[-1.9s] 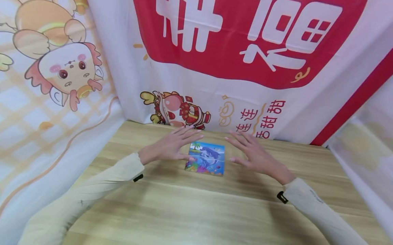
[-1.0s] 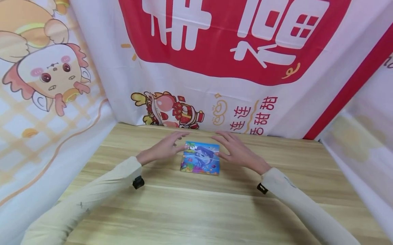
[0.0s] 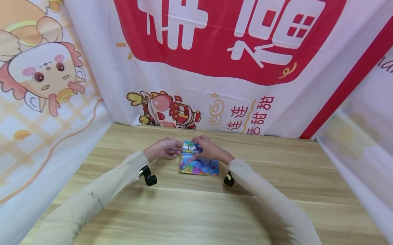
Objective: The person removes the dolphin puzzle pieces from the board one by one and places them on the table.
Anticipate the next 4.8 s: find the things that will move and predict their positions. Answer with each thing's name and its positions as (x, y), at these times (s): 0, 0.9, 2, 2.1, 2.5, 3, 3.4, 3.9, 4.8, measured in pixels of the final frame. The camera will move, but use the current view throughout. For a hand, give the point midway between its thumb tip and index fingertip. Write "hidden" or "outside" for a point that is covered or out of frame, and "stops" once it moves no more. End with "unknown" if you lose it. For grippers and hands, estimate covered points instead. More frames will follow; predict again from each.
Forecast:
palm tree corner puzzle piece: (189, 147) (190, 147) (192, 144) (195, 144) (213, 147) (228, 151) stops
left hand: (180, 145) (183, 152) stops
right hand: (188, 149) (188, 150) (191, 141) (194, 141) (211, 142) (227, 148) (228, 149) (228, 150) (214, 139)

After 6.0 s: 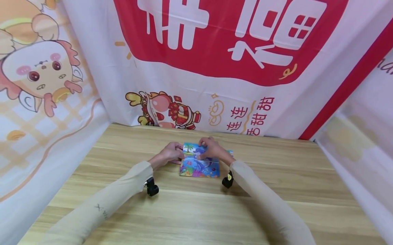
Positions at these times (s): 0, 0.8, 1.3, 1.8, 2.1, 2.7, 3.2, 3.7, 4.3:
dolphin back edge puzzle piece: (200, 150) (201, 149) (201, 149) (200, 150) (202, 149) (214, 149) (230, 148) (242, 151) (242, 154)
right hand: (195, 152) (197, 148) (198, 147) (199, 151) (199, 148) (214, 146) (229, 147) (241, 148) (241, 153)

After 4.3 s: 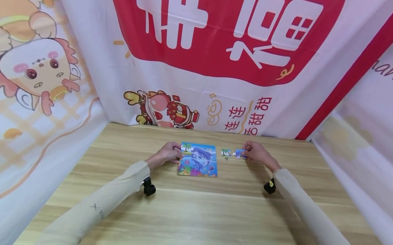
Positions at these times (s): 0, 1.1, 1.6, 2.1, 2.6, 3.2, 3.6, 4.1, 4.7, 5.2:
blue sky corner puzzle piece: (210, 151) (210, 151) (210, 151) (210, 151) (210, 151) (210, 150) (209, 149) (209, 148) (216, 146) (228, 145)
right hand: (239, 152) (239, 150) (228, 146) (211, 147) (205, 152) (205, 151) (204, 150) (205, 148) (213, 144) (227, 144)

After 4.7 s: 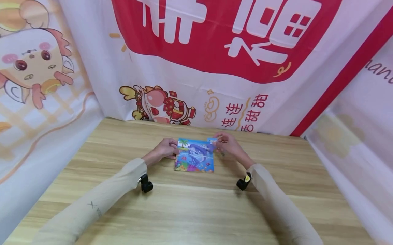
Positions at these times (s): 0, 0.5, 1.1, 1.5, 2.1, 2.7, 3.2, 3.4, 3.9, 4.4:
blue sky corner puzzle piece: (213, 142) (225, 142) (244, 146) (251, 150) stops
right hand: (210, 141) (223, 140) (242, 144) (249, 148) (251, 151) (251, 150) (250, 149) (246, 147) (232, 145) (207, 146)

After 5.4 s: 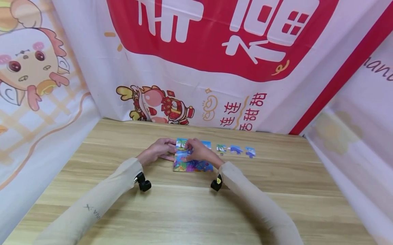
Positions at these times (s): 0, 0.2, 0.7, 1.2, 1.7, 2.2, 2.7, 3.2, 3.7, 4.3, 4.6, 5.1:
blue water edge puzzle piece: (181, 153) (181, 153) (181, 153) (181, 154) (182, 155) (192, 152) (193, 156) (215, 155) (224, 161) (222, 161) (222, 160) (225, 159)
right hand: (182, 154) (181, 154) (183, 151) (183, 153) (183, 153) (191, 151) (194, 155) (215, 151) (223, 158) stops

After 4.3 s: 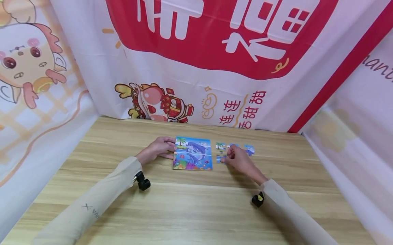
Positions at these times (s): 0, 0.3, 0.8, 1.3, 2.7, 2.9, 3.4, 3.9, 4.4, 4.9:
right hand: (222, 157) (223, 155) (221, 154) (198, 152) (190, 155) (190, 154) (191, 152) (193, 149) (194, 151) (197, 149)

